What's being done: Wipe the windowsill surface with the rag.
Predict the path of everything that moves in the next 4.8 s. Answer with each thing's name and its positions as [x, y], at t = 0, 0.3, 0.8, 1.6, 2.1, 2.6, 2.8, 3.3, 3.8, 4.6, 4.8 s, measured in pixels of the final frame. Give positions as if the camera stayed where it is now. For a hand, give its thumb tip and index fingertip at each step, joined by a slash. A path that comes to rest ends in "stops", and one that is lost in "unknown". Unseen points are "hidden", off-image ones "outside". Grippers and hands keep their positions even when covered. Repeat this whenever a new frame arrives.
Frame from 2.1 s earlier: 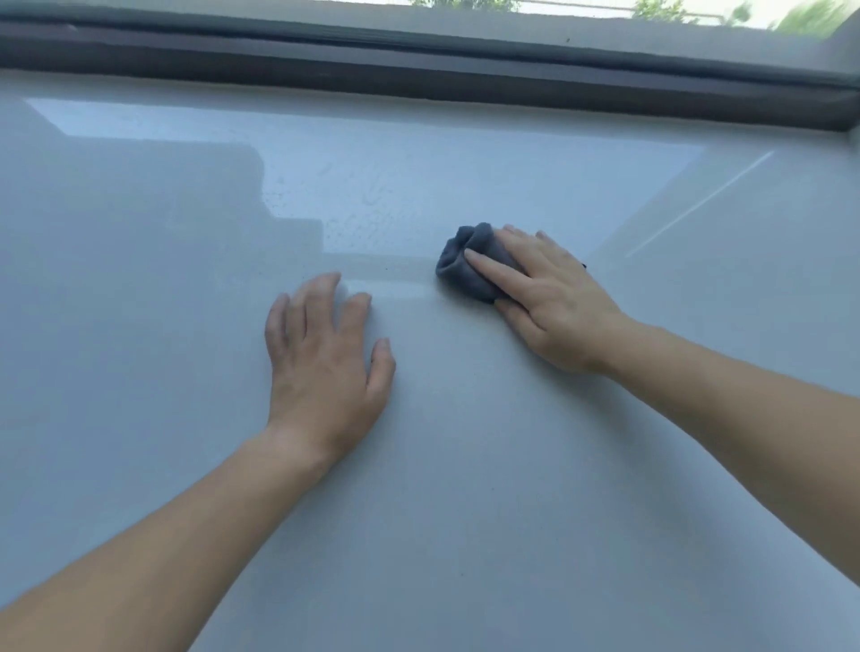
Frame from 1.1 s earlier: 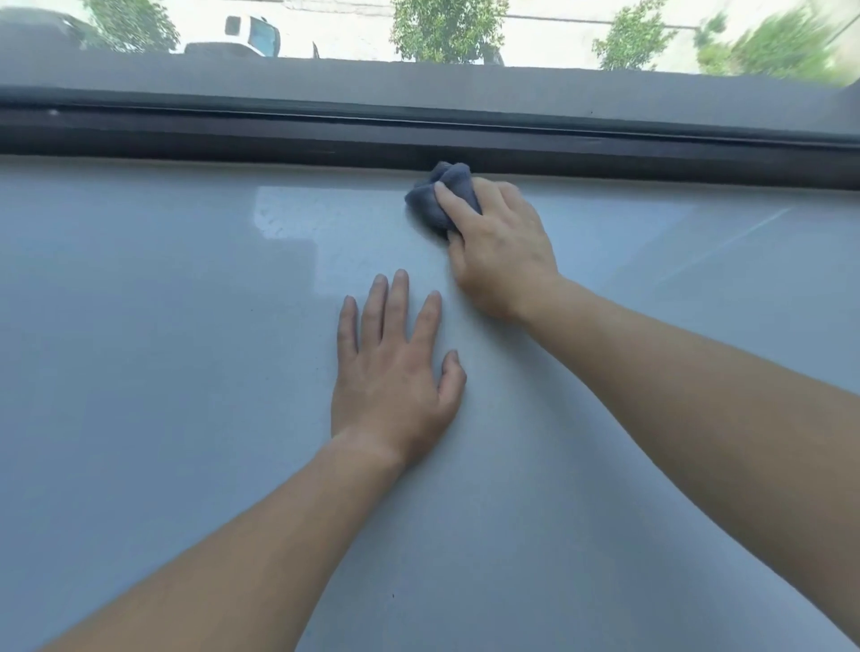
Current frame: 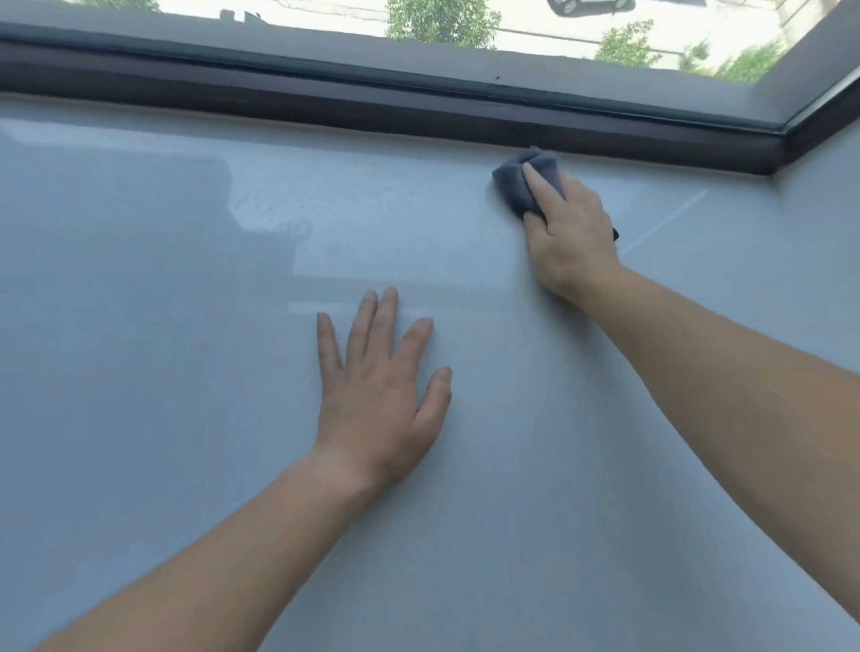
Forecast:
dark gray rag: [532, 184] [524, 250] [536, 316] [510, 596] outside [575, 623] outside [604, 617] [624, 439] [619, 204] [601, 214]
left hand: [439, 367]/[423, 317] [446, 375]/[421, 318] [438, 375]/[424, 316] [426, 464]/[416, 394] [419, 523]/[409, 441] [421, 518]/[416, 445] [479, 531]/[473, 448] [511, 428]/[504, 358] [521, 332]/[502, 274] [528, 337]/[499, 285] [535, 315]/[500, 282]
right hand: [530, 208]/[527, 162] [545, 275]/[516, 237] [562, 352]/[532, 306] [550, 651]/[498, 591] outside outside/[566, 608] outside outside/[594, 606] [647, 487]/[618, 429] [619, 233]/[613, 189] [622, 241]/[597, 206]

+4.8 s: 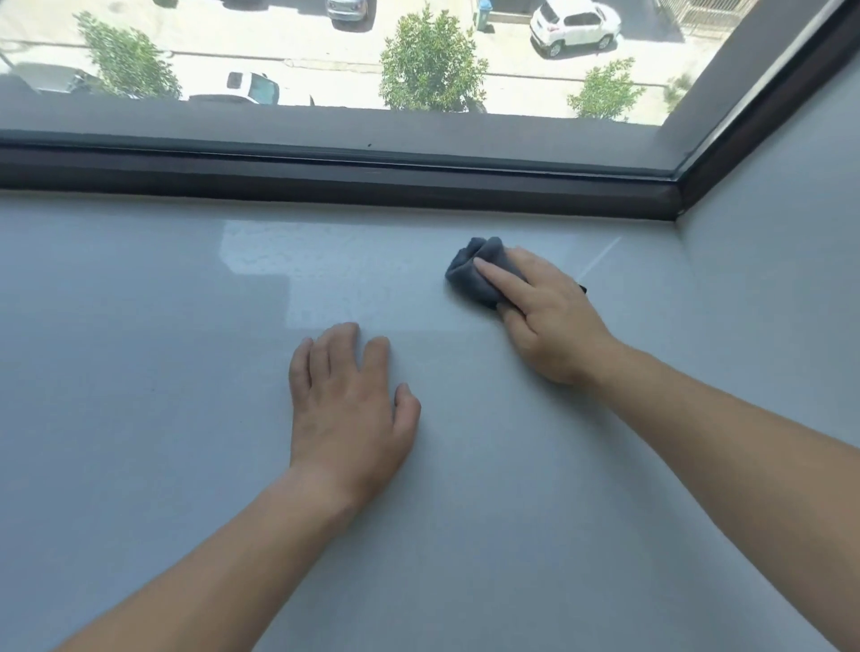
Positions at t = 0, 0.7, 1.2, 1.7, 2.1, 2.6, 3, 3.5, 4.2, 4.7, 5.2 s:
dark gray rag: [486, 272] [481, 248] [579, 237] [592, 302] [610, 381] [628, 635] outside outside [614, 272] [665, 223] [685, 231]
left hand: [397, 386]/[375, 348] [423, 339]/[404, 292] [423, 340]/[405, 290] [429, 347]/[405, 296] [425, 354]/[411, 318] [518, 605]/[505, 514] [519, 616]/[506, 520] [518, 614]/[504, 517] [533, 327]/[518, 277] stops
right hand: [508, 298]/[483, 263] [495, 275]/[478, 239] [584, 264]/[578, 225] [587, 338]/[587, 290] [614, 422]/[610, 364] outside/[621, 612] outside outside [612, 306]/[605, 256] [675, 266]/[660, 216] [651, 254]/[688, 219]

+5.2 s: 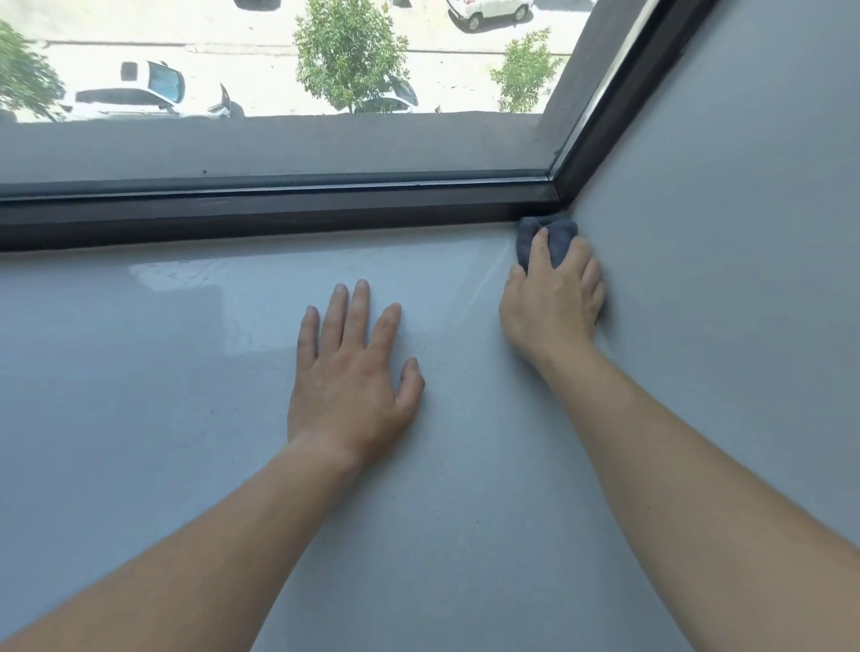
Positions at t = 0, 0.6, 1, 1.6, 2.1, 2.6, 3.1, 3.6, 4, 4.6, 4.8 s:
dark gray rag: [547, 242] [533, 298] [527, 285] [471, 369] [545, 381] [560, 406] [524, 527] [545, 558] [570, 633] outside outside
left hand: [408, 358]/[390, 301] [402, 354]/[382, 297] [396, 360]/[378, 303] [387, 375]/[370, 318] [382, 380]/[368, 324] [398, 483]/[393, 414] [419, 577]/[406, 484] outside/[407, 605] outside/[396, 611] outside outside
right hand: [519, 267]/[549, 229] [507, 332]/[540, 282] [519, 325]/[530, 274] [482, 424]/[469, 362] [544, 434]/[550, 372] [553, 455]/[561, 393] [529, 592]/[524, 511] [561, 620]/[554, 540] outside/[581, 624] outside outside

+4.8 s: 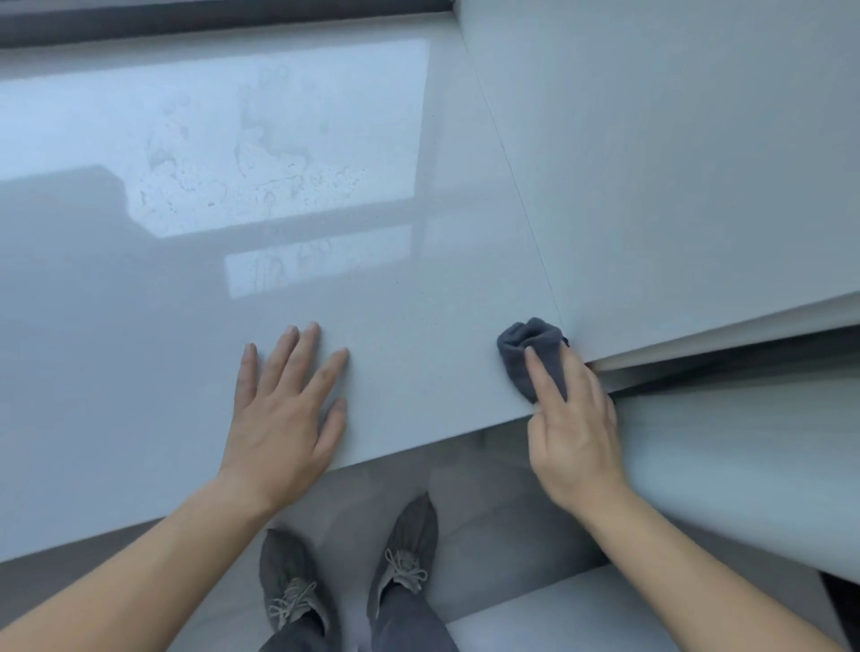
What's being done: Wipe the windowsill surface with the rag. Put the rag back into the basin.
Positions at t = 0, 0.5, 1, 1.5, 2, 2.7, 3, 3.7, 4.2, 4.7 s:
dark gray rag: [537, 358] [451, 407] [108, 482] outside hidden hidden hidden hidden hidden outside
left hand: [338, 400]/[338, 351] [222, 431]/[233, 386] [56, 443]/[80, 449] outside unknown
right hand: [548, 406]/[538, 346] [450, 454]/[449, 399] [172, 510]/[108, 435] outside unknown

